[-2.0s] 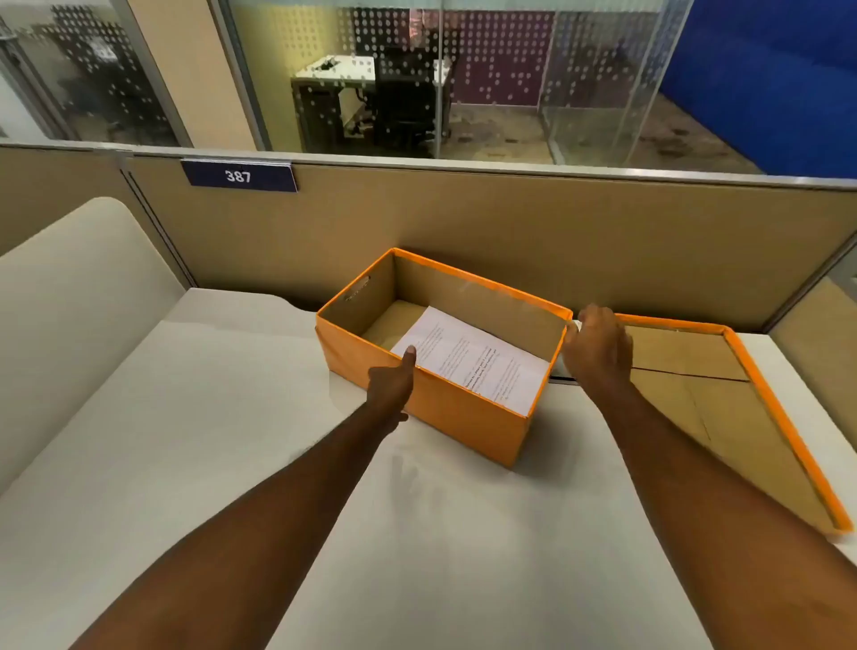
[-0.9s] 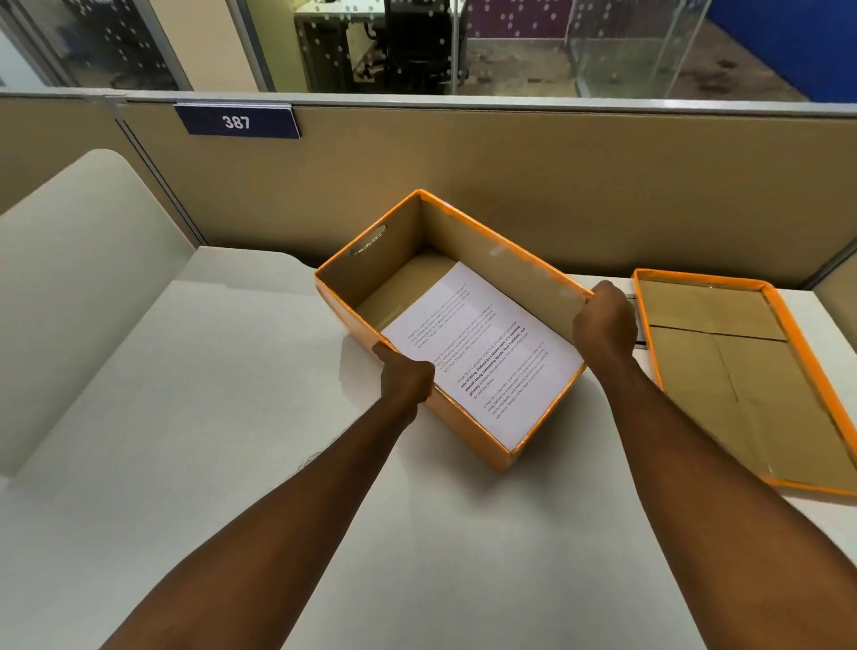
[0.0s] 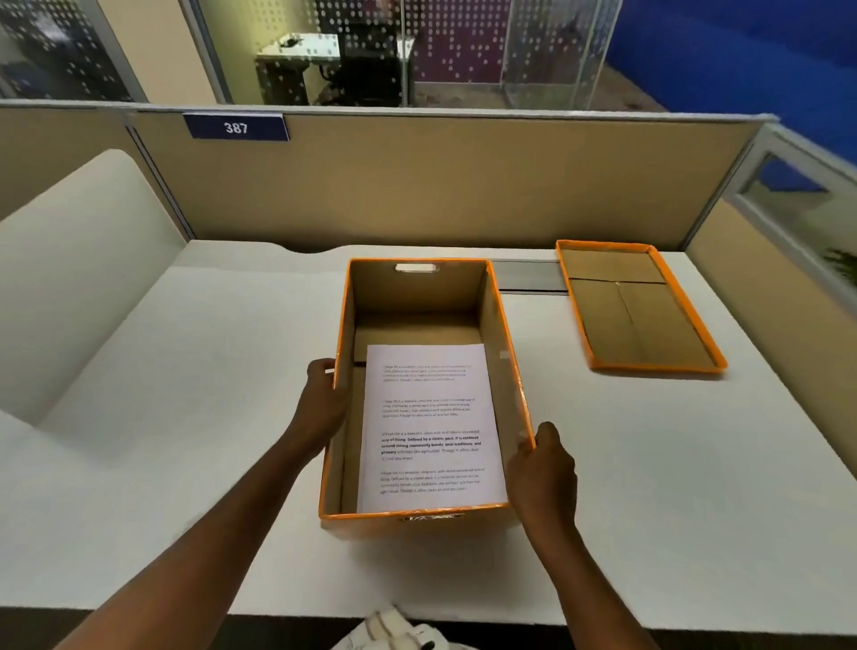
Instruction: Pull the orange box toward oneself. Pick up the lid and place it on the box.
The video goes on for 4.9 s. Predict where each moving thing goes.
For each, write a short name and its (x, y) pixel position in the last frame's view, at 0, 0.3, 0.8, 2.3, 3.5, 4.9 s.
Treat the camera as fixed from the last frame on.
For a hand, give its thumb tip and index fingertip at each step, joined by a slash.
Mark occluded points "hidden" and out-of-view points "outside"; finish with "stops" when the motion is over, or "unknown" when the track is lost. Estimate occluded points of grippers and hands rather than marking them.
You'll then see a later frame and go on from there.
orange cardboard box: (423, 391) (395, 410) (379, 424) (412, 473) stops
orange box lid: (633, 306) (633, 306) (633, 306) (633, 305) (635, 340) (544, 271)
left hand: (349, 384)/(335, 362) (336, 397)/(328, 373) (337, 412)/(308, 384) (603, 335)/(594, 348) (606, 346)/(585, 365) (466, 288)/(429, 293)
right hand: (524, 437)/(528, 447) (505, 460)/(509, 466) (484, 465)/(501, 484) (687, 325)/(712, 327) (736, 395)/(735, 396) (649, 357)/(637, 343)

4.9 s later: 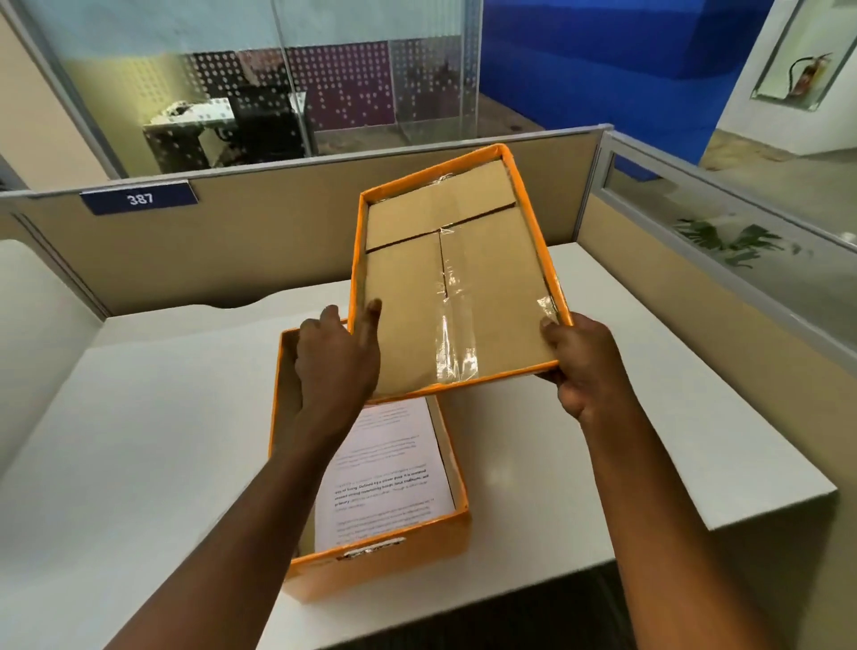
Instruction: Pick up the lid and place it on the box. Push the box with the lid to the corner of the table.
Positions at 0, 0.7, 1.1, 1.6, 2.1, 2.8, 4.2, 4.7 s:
orange box lid: (453, 275) (323, 207) (350, 312) (353, 363) (359, 413) (357, 419) (356, 420) (362, 428)
left hand: (385, 297)/(357, 310) (343, 245)/(308, 228) (298, 344)/(301, 328) (286, 385)/(279, 381) (273, 465)/(263, 445) (279, 463)/(265, 457) (303, 369)/(270, 348) (320, 359)/(299, 336)
right hand: (542, 323)/(531, 315) (358, 322)/(379, 246) (430, 327)/(440, 345) (430, 386)/(450, 392) (438, 471)/(458, 462) (421, 454)/(457, 459) (381, 366)/(410, 326) (364, 356)/(389, 320)

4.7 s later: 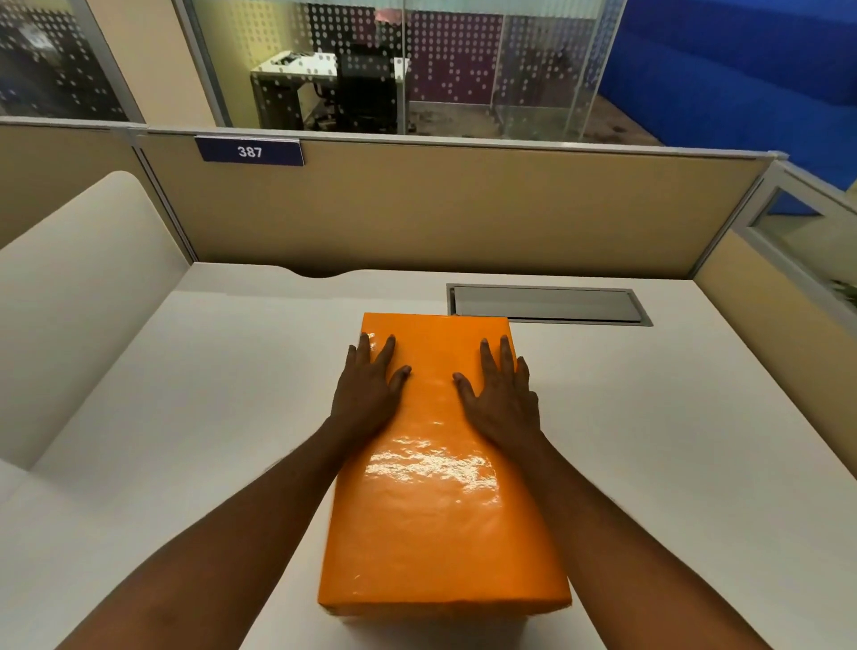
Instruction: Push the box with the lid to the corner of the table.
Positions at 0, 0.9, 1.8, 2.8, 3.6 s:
orange cardboard box: (435, 625) (435, 625) (444, 634) (73, 316) (68, 300)
orange box lid: (439, 456) (439, 457) (437, 445) (188, 273) (158, 257)
left hand: (409, 368)/(388, 335) (409, 374)/(388, 338) (365, 444)/(345, 438) (129, 272)/(123, 278) (161, 281)/(156, 275)
right hand: (457, 377)/(489, 340) (457, 380)/(484, 347) (510, 450)/(528, 423) (235, 276)/(263, 280) (201, 264)/(231, 268)

